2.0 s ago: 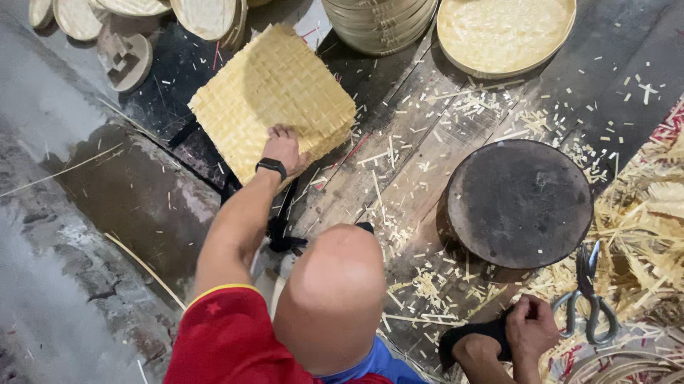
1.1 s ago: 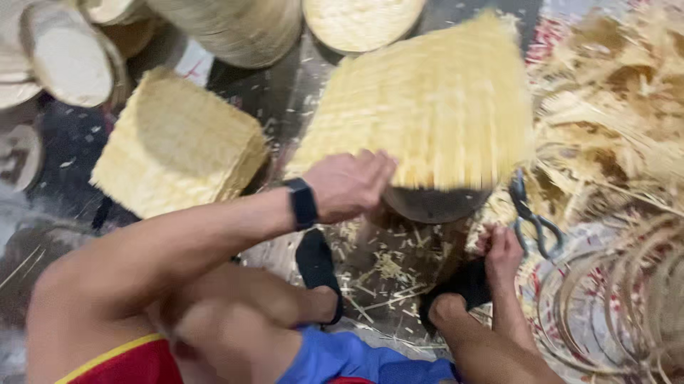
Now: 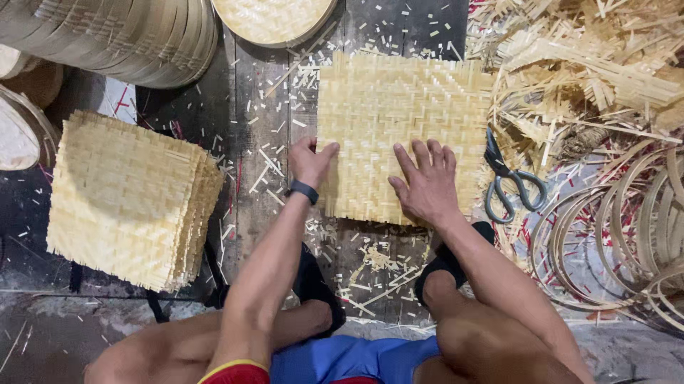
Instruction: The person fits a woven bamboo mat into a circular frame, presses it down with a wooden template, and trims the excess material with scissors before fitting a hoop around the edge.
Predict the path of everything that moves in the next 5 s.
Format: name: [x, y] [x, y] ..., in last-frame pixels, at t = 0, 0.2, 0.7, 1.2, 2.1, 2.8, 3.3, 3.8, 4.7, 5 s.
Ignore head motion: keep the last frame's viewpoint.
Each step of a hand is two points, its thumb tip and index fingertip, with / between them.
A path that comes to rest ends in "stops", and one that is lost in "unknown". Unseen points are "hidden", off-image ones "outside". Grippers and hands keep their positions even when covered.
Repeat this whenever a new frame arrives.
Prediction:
woven bamboo mat: [404, 137] [434, 134] [403, 138] [430, 132] [392, 152] stops
thin bamboo hoop: hidden hidden hidden hidden hidden outside [485, 216] [455, 180] [416, 219] [419, 165]
left hand: [334, 146]/[325, 149] [385, 194]/[384, 187] [336, 152]/[327, 147] [373, 184]/[373, 179] [329, 148]/[293, 130] [545, 230]/[575, 182] [325, 112]/[320, 162] [297, 119]/[298, 163] [334, 123]/[319, 153] [294, 119]/[317, 141]
right hand: [391, 179]/[399, 147] [391, 182]/[397, 152] [391, 184]/[397, 151] [393, 190]/[400, 160] [667, 237]/outside outside outside/[662, 174] [683, 148]/[622, 184] [546, 159]/[547, 196] [561, 152]/[527, 173]

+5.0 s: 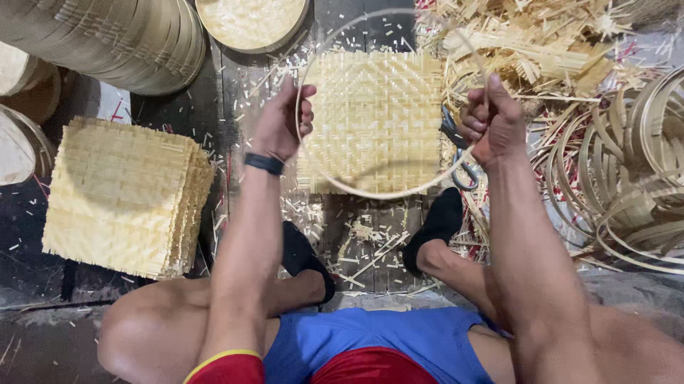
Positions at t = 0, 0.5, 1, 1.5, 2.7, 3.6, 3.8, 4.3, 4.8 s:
woven bamboo mat: [371, 123] [371, 123] [371, 123] [371, 123] [371, 123] [384, 106] [373, 121] [373, 129] [370, 137]
thin bamboo hoop: [392, 103] [368, 108] [370, 131] [369, 129] [369, 135] [377, 132] [372, 132] [372, 136] [370, 142]
left hand: [287, 77]/[307, 94] [294, 101]/[295, 104] [309, 131]/[305, 118] [309, 134]/[304, 121] [311, 137]/[307, 132] [372, 68]/[371, 70] [374, 70]/[369, 75] [375, 68]/[368, 82] [373, 73]/[364, 83]
right hand: [497, 75]/[477, 100] [436, 108]/[440, 107] [429, 129]/[434, 127] [426, 127]/[432, 126] [428, 133]/[433, 132] [359, 143]/[360, 127] [388, 69]/[389, 63] [415, 77]/[418, 94] [417, 72]/[416, 85]

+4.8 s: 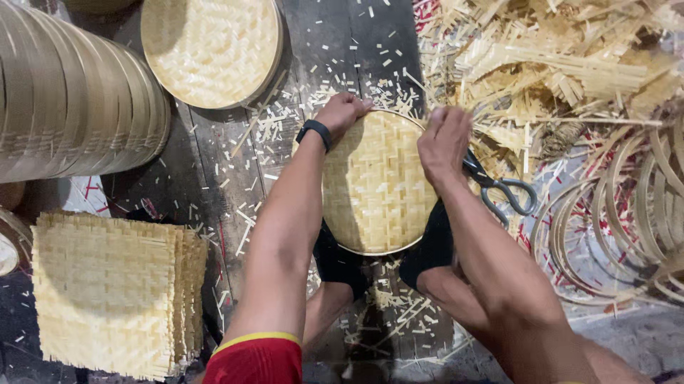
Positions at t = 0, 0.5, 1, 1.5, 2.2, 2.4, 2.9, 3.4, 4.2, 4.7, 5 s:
woven bamboo mat: [376, 181] [373, 187] [376, 185] [371, 160] [377, 158] [391, 175] [385, 193] [375, 198] [373, 198] [377, 205] [377, 209]
round wooden template: hidden hidden hidden hidden hidden [389, 182] [383, 195] [374, 198] [372, 198] [375, 205] [375, 209]
thin bamboo hoop: [376, 181] [377, 182] [376, 186] [371, 161] [377, 160] [389, 182] [383, 196] [374, 198] [372, 198] [375, 205] [376, 209]
large metal scissors: [496, 187] [496, 187] [496, 187] [496, 187] [496, 187] [494, 182] [488, 173] [500, 203] [440, 165] stops
left hand: [372, 102]/[363, 111] [315, 139]/[317, 154] [304, 148]/[309, 163] [286, 189]/[284, 191] [277, 171]/[289, 169] [273, 165]/[299, 163] [396, 176]/[347, 166] [406, 201]/[351, 163] [398, 205]/[354, 162] [398, 226]/[370, 170] [396, 234]/[378, 173]
right hand: [427, 106]/[427, 114] [323, 118]/[367, 134] [381, 114]/[391, 98] [532, 240]/[543, 232] [470, 164]/[466, 164] [503, 154]/[476, 152] [488, 198]/[510, 178] [489, 221]/[511, 210] [449, 174]/[468, 166] [448, 180]/[473, 172] [447, 176]/[473, 171]

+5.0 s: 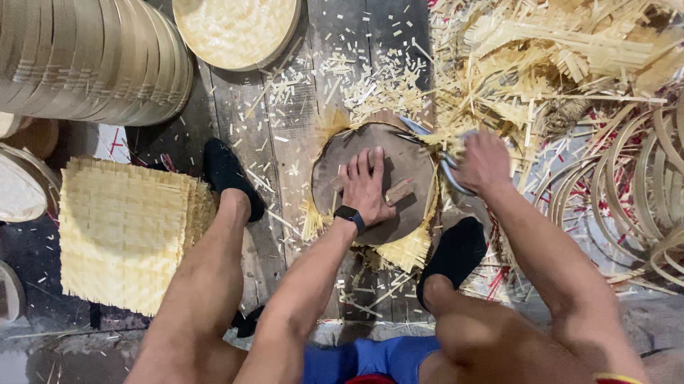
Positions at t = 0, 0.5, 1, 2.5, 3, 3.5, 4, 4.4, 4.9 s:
large metal scissors: [438, 147] [434, 149] [436, 149] [430, 148] [431, 150] [429, 149] [428, 155] [420, 149] [424, 149]
left hand: [392, 210]/[377, 147] [408, 191]/[340, 169] [407, 211]/[357, 160] [403, 212]/[377, 160] [395, 217]/[384, 164] [384, 216]/[395, 176] [375, 223]/[400, 192] [372, 230]/[400, 206] [370, 234]/[397, 218]
right hand: [447, 158]/[473, 155] [448, 163]/[470, 146] [447, 157]/[467, 145] [446, 160]/[469, 147] [443, 157]/[464, 151] [444, 157]/[460, 146] [459, 162]/[468, 161] [446, 160]/[459, 154] [437, 157]/[456, 152]

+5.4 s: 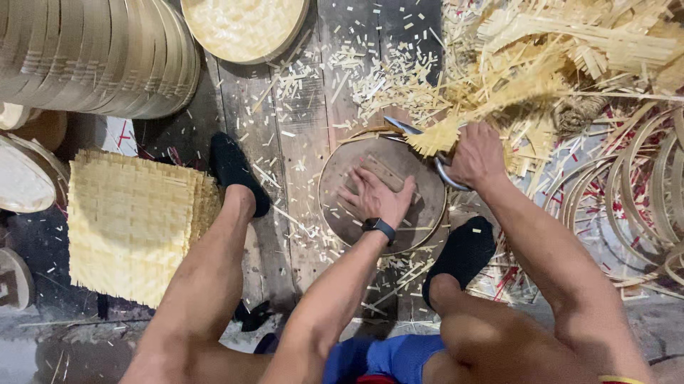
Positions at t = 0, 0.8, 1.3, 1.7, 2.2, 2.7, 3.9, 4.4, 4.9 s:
round wooden template: [383, 193] [379, 194] [379, 192] [384, 192] [381, 194] [377, 198] [381, 195] [391, 167] [396, 149]
thin bamboo hoop: [383, 193] [379, 194] [379, 192] [383, 192] [381, 194] [377, 198] [381, 195] [391, 167] [396, 149]
large metal scissors: [433, 147] [453, 156] [466, 130] [525, 160] [580, 91] [507, 128] stops
woven bamboo offcut strip: [454, 126] [484, 137] [486, 119] [623, 121] stops
heap of bamboo scraps: [575, 48] [575, 48] [575, 48] [576, 58] [616, 26] [587, 38] stops
left hand: [411, 179]/[356, 164] [411, 211]/[374, 162] [409, 212]/[376, 160] [395, 155]/[385, 133] [397, 160]/[391, 126] [410, 142]/[397, 141] [324, 180]/[319, 181] [335, 188]/[331, 193] [388, 214]/[384, 212]
right hand: [450, 158]/[473, 143] [468, 169]/[482, 161] [472, 122]/[472, 137] [520, 168]/[530, 174] [577, 107]/[591, 119] [434, 186]/[441, 186] [432, 202]/[443, 207] [446, 177]/[452, 177] [448, 180]/[453, 186]

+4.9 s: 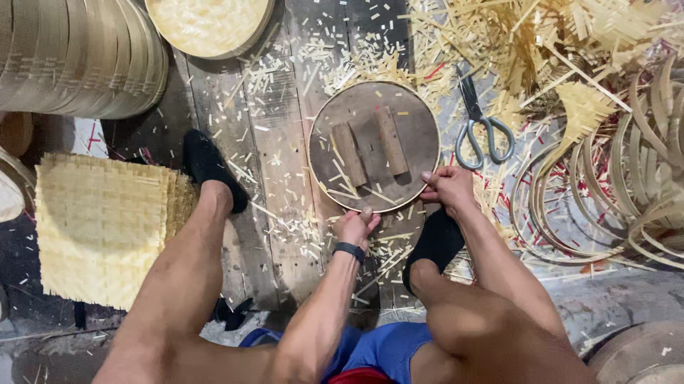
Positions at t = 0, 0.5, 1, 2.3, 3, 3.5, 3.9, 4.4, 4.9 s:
woven bamboo mat: hidden hidden [412, 124] [361, 160] [351, 148] [260, 5] outside outside outside
round wooden template: [374, 146] [373, 141] [421, 138] [378, 157] stops
thin bamboo hoop: [374, 146] [373, 142] [415, 129] [361, 160] [351, 148] [260, 5] outside outside outside
left hand: [369, 210]/[365, 209] [332, 178]/[324, 181] [371, 170]/[368, 139] [288, 127]/[296, 134] [398, 212]/[405, 184] [271, 90]/[280, 79] [238, 64]/[241, 41] [234, 62]/[239, 47] [168, 232]/[128, 208]
right hand: [424, 175]/[429, 180] [366, 157]/[388, 134] [407, 167]/[417, 157] [451, 171]/[460, 167] [470, 174]/[473, 172] [435, 222]/[436, 218] [437, 225]/[439, 221] [436, 222]/[438, 219] [436, 181]/[431, 195]

